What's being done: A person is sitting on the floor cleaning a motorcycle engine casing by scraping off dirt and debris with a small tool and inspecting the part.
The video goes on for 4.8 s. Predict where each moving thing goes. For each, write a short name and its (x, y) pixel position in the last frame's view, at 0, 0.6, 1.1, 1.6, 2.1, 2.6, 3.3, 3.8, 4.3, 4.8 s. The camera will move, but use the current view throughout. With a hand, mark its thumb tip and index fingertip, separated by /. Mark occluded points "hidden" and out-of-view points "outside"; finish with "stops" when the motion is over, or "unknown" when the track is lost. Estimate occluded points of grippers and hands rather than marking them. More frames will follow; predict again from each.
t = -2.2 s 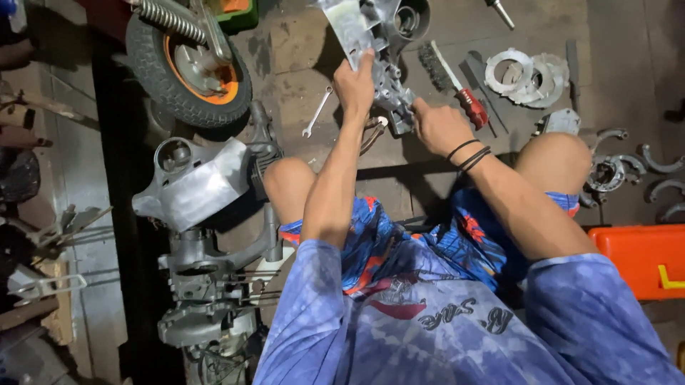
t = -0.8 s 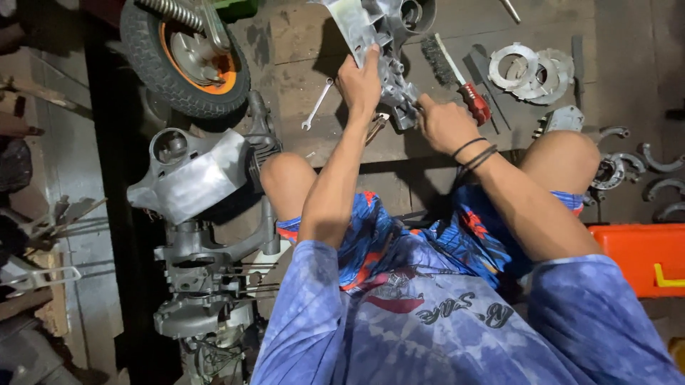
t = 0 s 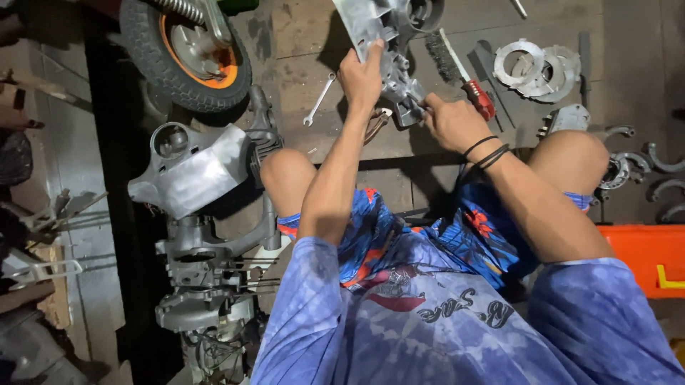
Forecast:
right hand: (431, 115)/(431, 105) (420, 116)/(424, 107) (420, 119)/(427, 109) (420, 115)/(425, 105) (419, 114)/(419, 96) (420, 119)/(423, 107) (421, 116)/(425, 105) (420, 114)/(425, 104) stops

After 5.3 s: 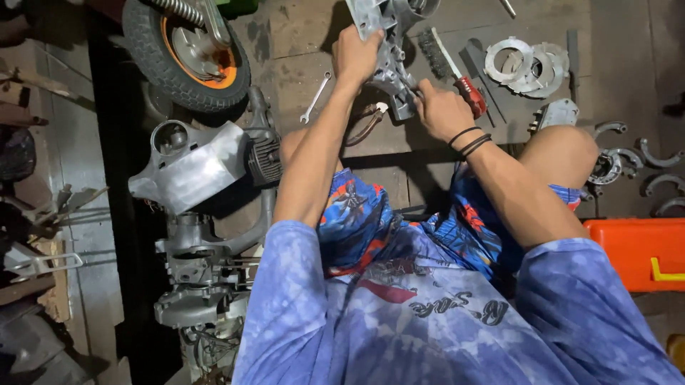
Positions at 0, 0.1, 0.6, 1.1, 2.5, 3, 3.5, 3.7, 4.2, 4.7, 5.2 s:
left hand: (378, 34)/(369, 37) (379, 35)/(370, 41) (376, 33)/(369, 37) (378, 31)/(373, 34) (377, 29)/(371, 31) (374, 20)/(373, 30) (377, 22)/(376, 35) stops

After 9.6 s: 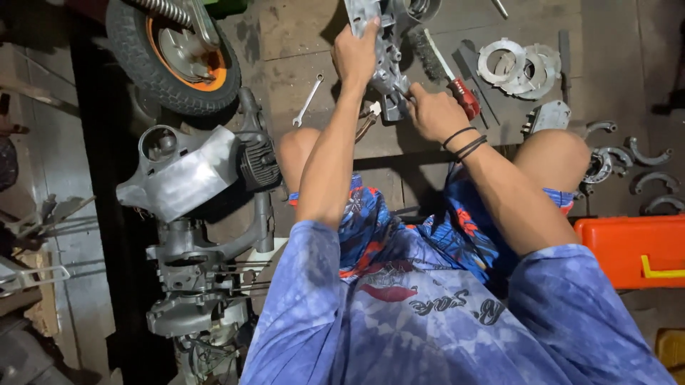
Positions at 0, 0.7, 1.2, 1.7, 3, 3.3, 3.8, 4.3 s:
small thin metal scraper: (406, 96) (406, 96) (408, 95) (405, 96) (425, 88) (459, 99) hidden hidden
right hand: (412, 104)/(416, 95) (413, 107)/(419, 97) (413, 107)/(416, 95) (414, 109)/(418, 98) (429, 95)/(434, 76) (467, 109)/(473, 95) (486, 101)/(496, 85) (481, 103)/(491, 87)

